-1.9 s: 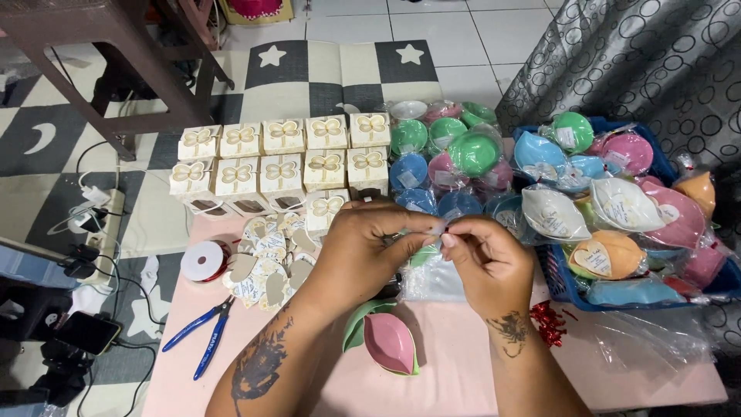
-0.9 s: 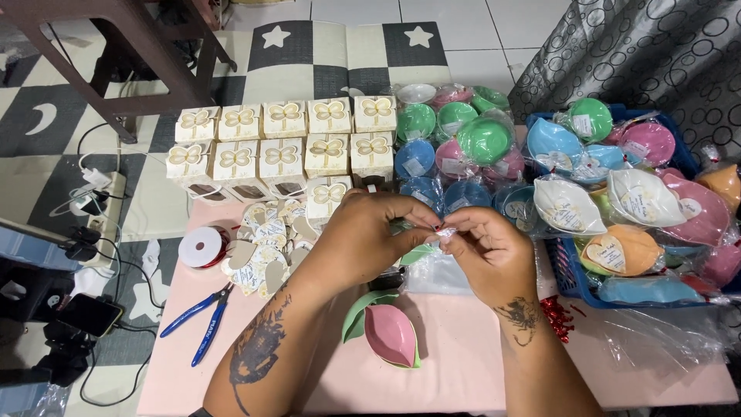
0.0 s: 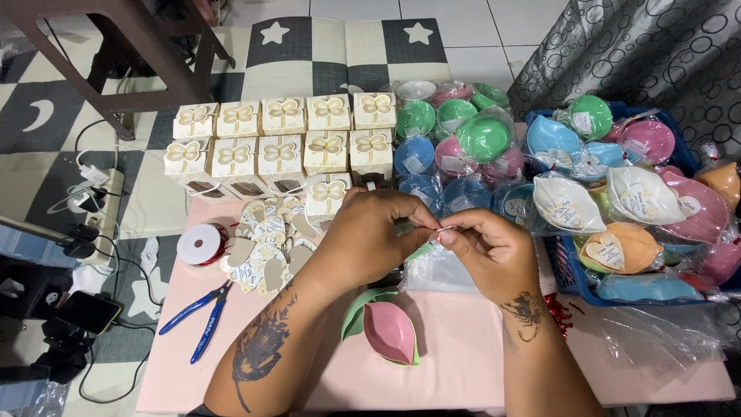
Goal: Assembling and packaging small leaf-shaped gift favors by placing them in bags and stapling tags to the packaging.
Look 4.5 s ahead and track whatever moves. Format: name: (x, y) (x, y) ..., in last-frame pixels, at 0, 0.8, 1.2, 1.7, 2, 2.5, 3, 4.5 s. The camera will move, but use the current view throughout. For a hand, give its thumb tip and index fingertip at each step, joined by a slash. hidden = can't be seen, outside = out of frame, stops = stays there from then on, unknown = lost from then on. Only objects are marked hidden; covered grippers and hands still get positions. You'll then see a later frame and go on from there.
left hand: (430, 236)/(434, 230) (441, 228)/(444, 225) (435, 226)/(434, 236) (444, 224)/(442, 234) (446, 224)/(441, 237) (448, 225)/(437, 238) (448, 241)/(437, 231) (451, 243)/(442, 244)
right hand: (447, 233)/(446, 221) (457, 220)/(456, 215) (456, 220)/(453, 215) (463, 221)/(457, 218) (462, 221)/(456, 218) (454, 230)/(452, 223) (448, 235)/(446, 225) (446, 231)/(444, 241)

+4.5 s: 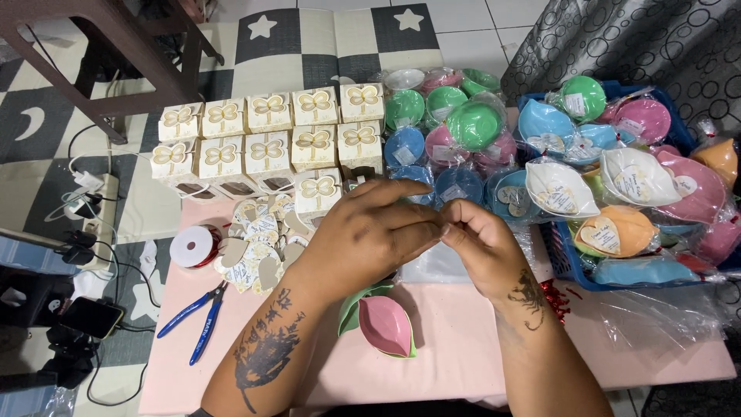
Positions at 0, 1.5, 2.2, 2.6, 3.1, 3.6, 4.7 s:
bagged green leaf dish with tag: hidden hidden (414, 252) (413, 251) (406, 256) (395, 263) (392, 274)
red twist tie: hidden (425, 225) (433, 230) (431, 231) (430, 231) (428, 233) (432, 246)
left hand: (440, 236)/(431, 237) (419, 232)/(418, 224) (429, 234)/(424, 236) (426, 237)/(418, 233) (423, 241)/(424, 233) (420, 238)/(424, 234) (429, 245)/(432, 246)
right hand: (438, 223)/(436, 233) (432, 219)/(429, 226) (443, 218)/(438, 228) (440, 222)/(437, 225) (441, 221)/(436, 226) (441, 220)/(431, 226) (436, 246)/(437, 241)

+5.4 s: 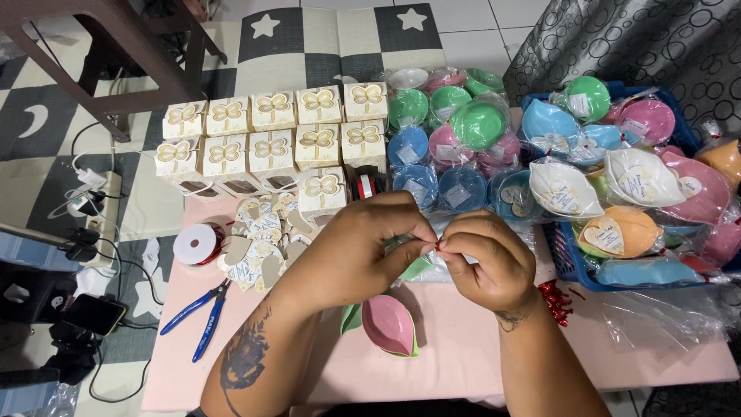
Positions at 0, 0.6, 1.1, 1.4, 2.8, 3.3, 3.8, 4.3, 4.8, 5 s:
bagged green leaf dish with tag: (409, 264) (411, 257) (409, 258) (409, 265) (408, 247) (400, 270) (404, 240) (402, 230) (407, 240) (412, 245)
left hand: (427, 245)/(431, 249) (427, 239)/(432, 240) (427, 240)/(430, 241) (431, 241)/(434, 241) (425, 234)/(425, 232) (430, 239)/(429, 241) (414, 245)/(426, 204) (397, 237)/(408, 210) (406, 248)/(415, 218) (414, 250)/(419, 220)
right hand: (443, 244)/(441, 245) (446, 239)/(445, 232) (445, 241)/(445, 232) (446, 244)/(445, 237) (438, 231)/(439, 221) (439, 237)/(439, 237) (439, 228)/(433, 225) (453, 219)/(445, 213) (457, 218)/(447, 228) (470, 214)/(446, 212)

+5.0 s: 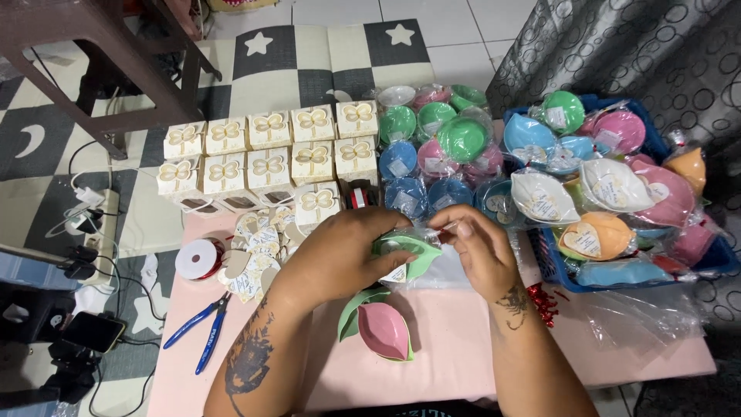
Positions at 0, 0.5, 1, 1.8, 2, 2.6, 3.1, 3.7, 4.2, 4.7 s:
bagged green leaf dish with tag: (404, 254) (452, 231) outside (723, 183) (690, 192) (696, 173) (703, 171) (689, 164) (467, 115) (408, 154)
bagged white leaf dish with tag: (615, 185) (615, 185) (615, 185) (615, 185) (615, 185) (597, 147) (546, 119) (438, 170) (430, 189) (422, 212)
left hand: (405, 259)/(410, 230) (440, 248)/(442, 204) (368, 327)/(382, 319) (481, 301)/(504, 295) (567, 252)/(589, 227) (579, 172)/(580, 146) (523, 152)/(526, 119) (405, 199)/(421, 165) (394, 205)/(406, 185) (405, 207)/(391, 186)
right hand: (457, 223)/(434, 221) (452, 237)/(456, 217) (716, 237)/outside (698, 169)/(738, 121) (668, 189)/(693, 146) (632, 212)/(661, 153) (656, 197)/(719, 119) (654, 186)/(712, 95) (459, 144)/(470, 77) (413, 154)/(412, 121)

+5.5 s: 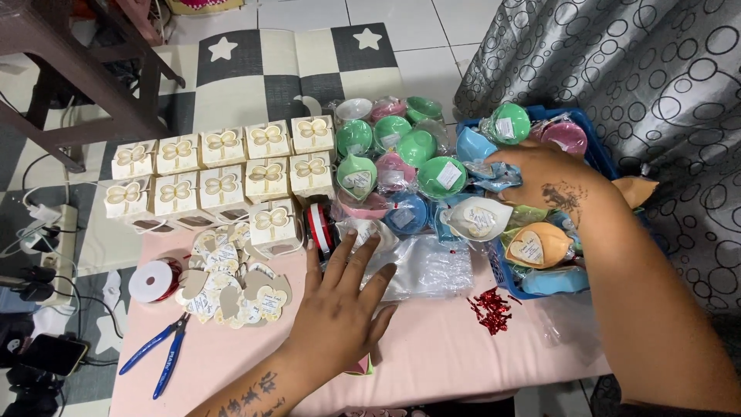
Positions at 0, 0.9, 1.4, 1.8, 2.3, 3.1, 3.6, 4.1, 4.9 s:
pair of bagged blue leaf dishes: (484, 162) (445, 155) (361, 179) stops
bagged orange leaf dish with tag: hidden hidden hidden (507, 194) (533, 173) (387, 203) (386, 215) stops
bagged lime leaf dish with tag: (527, 217) (527, 217) (527, 217) (527, 217) (527, 217) (527, 217) (523, 212) (528, 203) (383, 202)
left hand: (395, 304)/(389, 269) (369, 308)/(364, 279) (371, 307)/(367, 274) (382, 311)/(379, 283) (390, 315)/(386, 283) (368, 324)/(368, 291) (388, 327)/(385, 298) (398, 331)/(398, 300) (364, 343)/(364, 318)
right hand: (503, 194)/(486, 162) (467, 190)/(457, 158) (445, 200)/(427, 164) (514, 212)/(489, 191) (541, 188)/(545, 178) (417, 227)/(399, 201) (525, 223)/(512, 201) (537, 190)/(535, 183) (396, 192)/(395, 176)

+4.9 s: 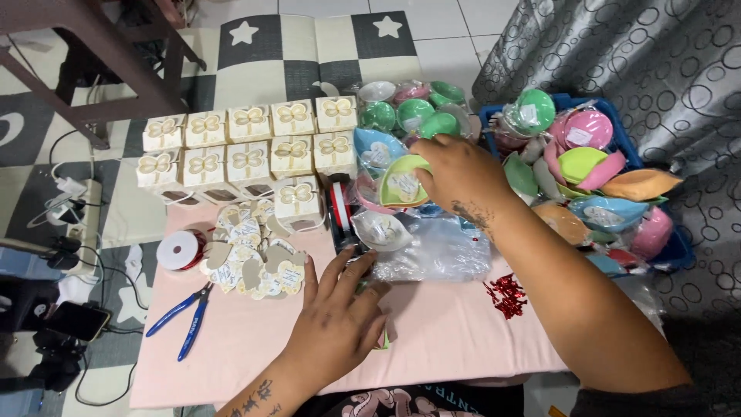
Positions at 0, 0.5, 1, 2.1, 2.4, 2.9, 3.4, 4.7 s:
empty clear plastic bag: hidden hidden hidden hidden hidden hidden (444, 255) (382, 336)
left hand: (383, 315)/(384, 291) (357, 311)/(358, 298) (303, 274)/(305, 255) (280, 303)/(291, 295) (288, 300)/(296, 295) (325, 318)/(317, 307) (322, 317)/(315, 296) (339, 343)/(344, 343)
right hand: (418, 173)/(418, 157) (428, 178)/(422, 142) (357, 235)/(342, 217) (318, 221)/(304, 194) (323, 229)/(309, 208) (391, 314)/(386, 291) (451, 275)/(447, 274) (432, 336)/(427, 301)

